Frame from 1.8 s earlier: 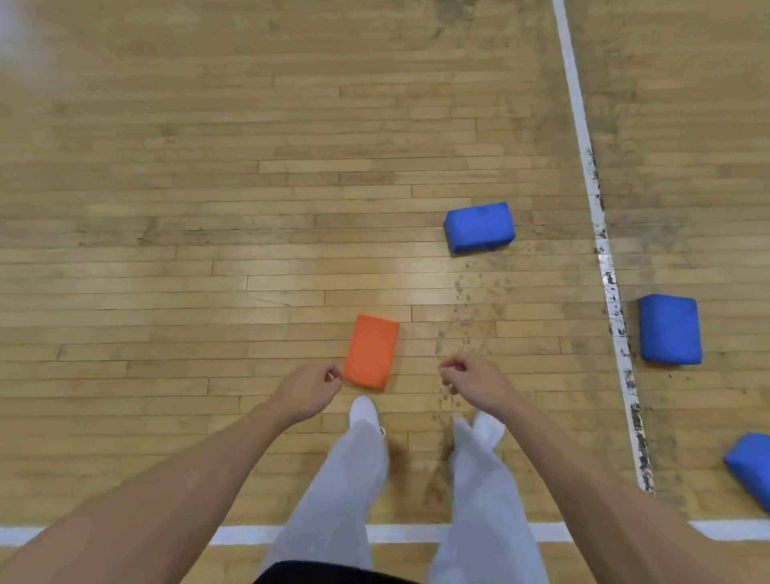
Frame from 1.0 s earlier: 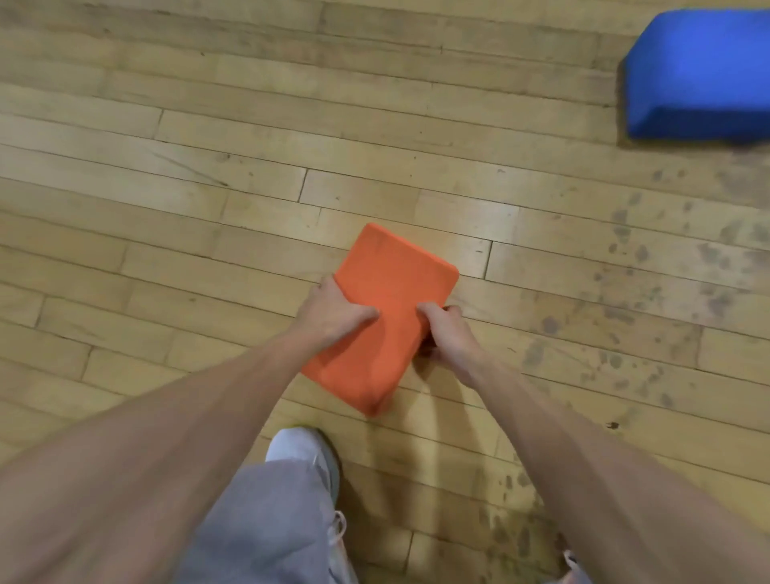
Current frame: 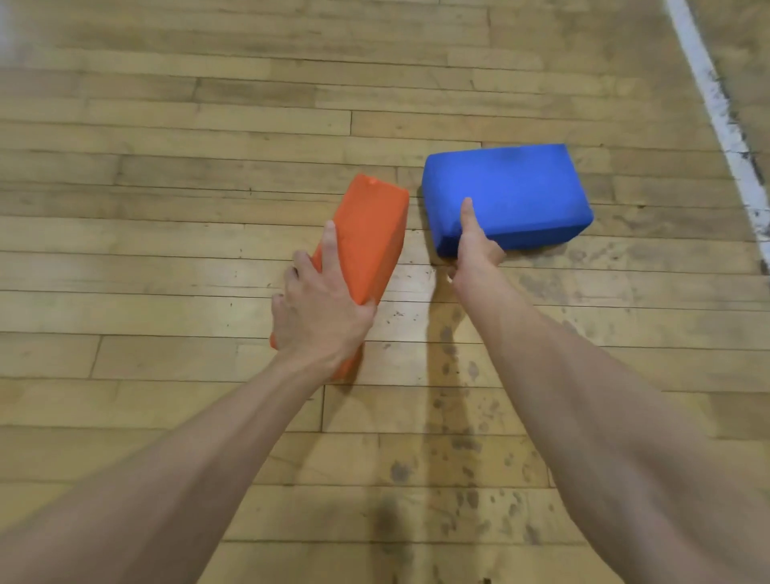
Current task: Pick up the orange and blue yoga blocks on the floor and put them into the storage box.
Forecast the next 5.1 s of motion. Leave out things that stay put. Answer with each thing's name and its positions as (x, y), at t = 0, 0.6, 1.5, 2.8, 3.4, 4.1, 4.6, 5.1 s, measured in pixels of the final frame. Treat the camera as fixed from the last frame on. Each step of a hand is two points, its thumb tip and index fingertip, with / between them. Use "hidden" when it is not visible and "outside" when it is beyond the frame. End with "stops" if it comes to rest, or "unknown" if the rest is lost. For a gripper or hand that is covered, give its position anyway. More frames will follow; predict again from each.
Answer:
blue yoga block: (507, 197) (506, 249) hidden hidden hidden hidden hidden hidden
right hand: (464, 197)/(475, 248) (448, 299)/(504, 320) unknown

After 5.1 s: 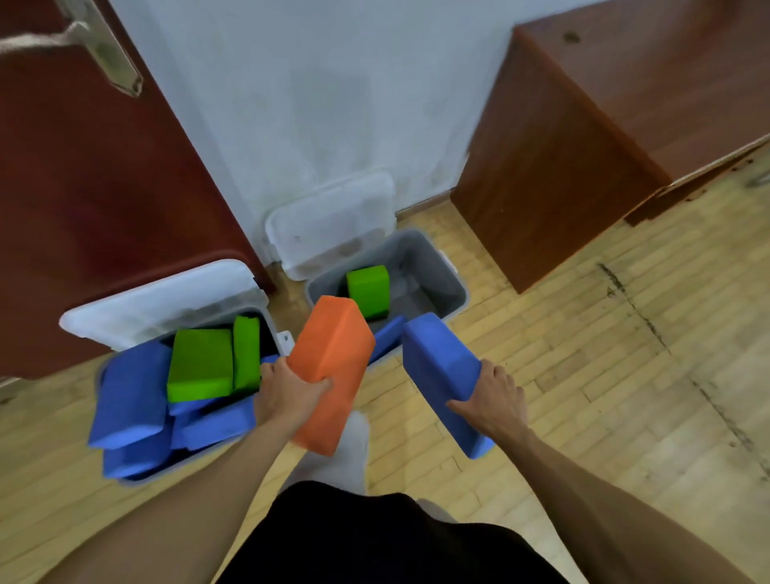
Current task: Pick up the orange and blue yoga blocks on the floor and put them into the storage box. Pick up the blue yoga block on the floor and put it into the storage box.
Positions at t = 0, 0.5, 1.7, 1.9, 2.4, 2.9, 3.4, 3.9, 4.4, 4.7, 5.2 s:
orange yoga block: (330, 370) (349, 293) (394, 328) (394, 328) hidden hidden hidden hidden hidden hidden hidden
blue yoga block: (445, 379) (415, 277) (422, 268) (422, 268) hidden hidden hidden hidden hidden hidden hidden
left hand: (334, 377)/(290, 362) (352, 284)/(324, 280) (327, 301)/(328, 301) (271, 457)/(276, 447) outside outside unknown
right hand: (447, 398)/(480, 366) (413, 292)/(443, 283) (389, 263)/(386, 269) (340, 347)/(345, 351) outside outside outside unknown

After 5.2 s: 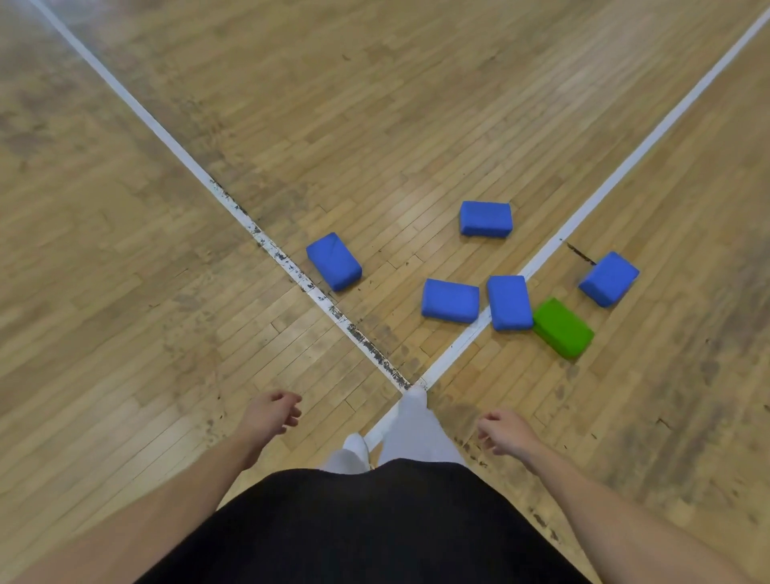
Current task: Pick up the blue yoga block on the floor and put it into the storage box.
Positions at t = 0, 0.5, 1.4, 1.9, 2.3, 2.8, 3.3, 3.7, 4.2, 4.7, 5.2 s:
blue yoga block with a crease: (333, 261) (333, 261) (333, 261) (361, 255) (409, 261) (411, 261) (389, 268) (415, 198) (483, 147) outside hidden
blue yoga block: (450, 301) (450, 301) (450, 301) (450, 301) (450, 301) (450, 301) (429, 288) (475, 240) (531, 263) outside hidden
left hand: (292, 397)/(300, 401) (303, 251)/(310, 258) (334, 270)/(321, 273) (364, 265)/(346, 254) (402, 278)/(395, 258) (405, 275)/(397, 258) (391, 274)/(378, 259) (414, 205)/(398, 182) (450, 160)/(461, 117) outside unknown
right hand: (482, 427)/(479, 435) (430, 279)/(431, 290) (355, 270)/(361, 267) (369, 280)/(369, 283) (408, 310)/(410, 315) (430, 292)/(437, 304) (418, 293)/(443, 299) (459, 253)/(501, 252) (468, 265)/(543, 300) outside unknown

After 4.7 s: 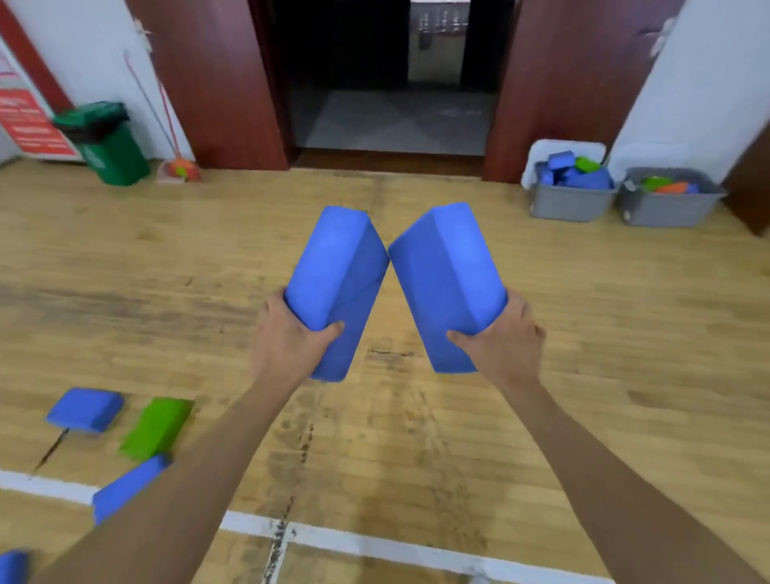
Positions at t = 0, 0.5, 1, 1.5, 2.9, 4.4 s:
blue yoga block with a crease: (337, 289) (537, 191) (564, 129) (633, 110) (714, 76) (665, 166)
blue yoga block: (448, 285) (624, 219) (631, 157) (683, 138) (758, 89) (693, 169)
left hand: (343, 323)/(292, 292) (530, 221)/(495, 200) (558, 152)/(534, 136) (629, 122)/(606, 116) (711, 85)/(694, 84) (650, 167)/(648, 170)
right hand: (449, 332)/(503, 294) (619, 251)/(671, 230) (624, 181)/(668, 167) (675, 153)/(710, 148) (749, 99)/outside (703, 170)/(706, 176)

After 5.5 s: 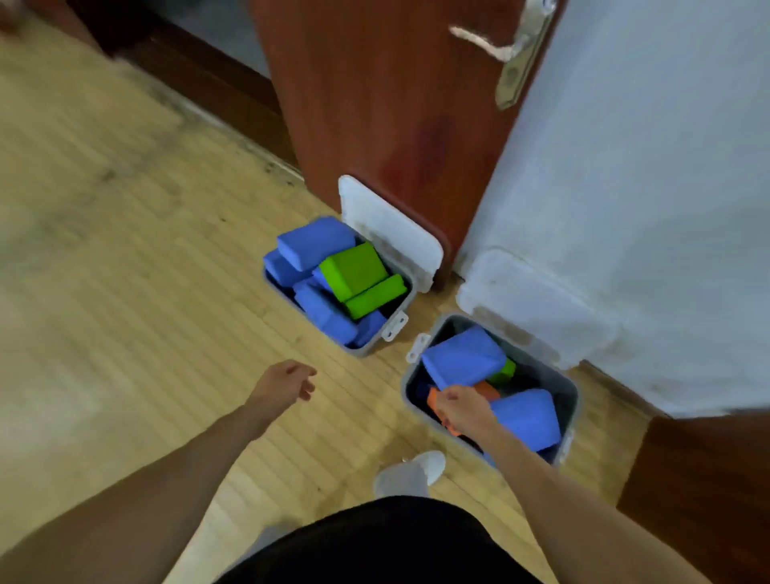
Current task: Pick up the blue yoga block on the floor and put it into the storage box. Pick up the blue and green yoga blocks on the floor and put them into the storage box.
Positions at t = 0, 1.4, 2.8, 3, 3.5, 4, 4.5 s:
left hand: (306, 370)/(316, 379) outside outside outside outside outside outside
right hand: (440, 403)/(447, 413) outside outside outside outside outside outside

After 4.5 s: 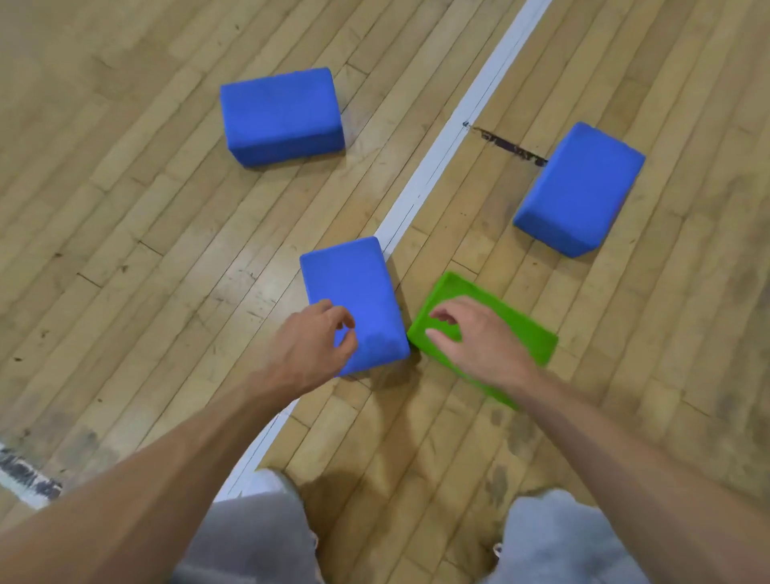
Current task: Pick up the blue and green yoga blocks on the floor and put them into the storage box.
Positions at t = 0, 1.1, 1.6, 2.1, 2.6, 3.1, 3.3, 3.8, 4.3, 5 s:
blue yoga block: (355, 303) (359, 290) (200, 307) hidden hidden hidden hidden hidden hidden hidden
green yoga block: (484, 337) (478, 366) (555, 487) hidden hidden hidden hidden hidden hidden hidden
left hand: (350, 328)/(350, 324) (375, 304)/(328, 300) (197, 375)/(131, 379) unknown
right hand: (425, 330)/(429, 319) (476, 361)/(510, 335) (541, 503)/(610, 425) unknown

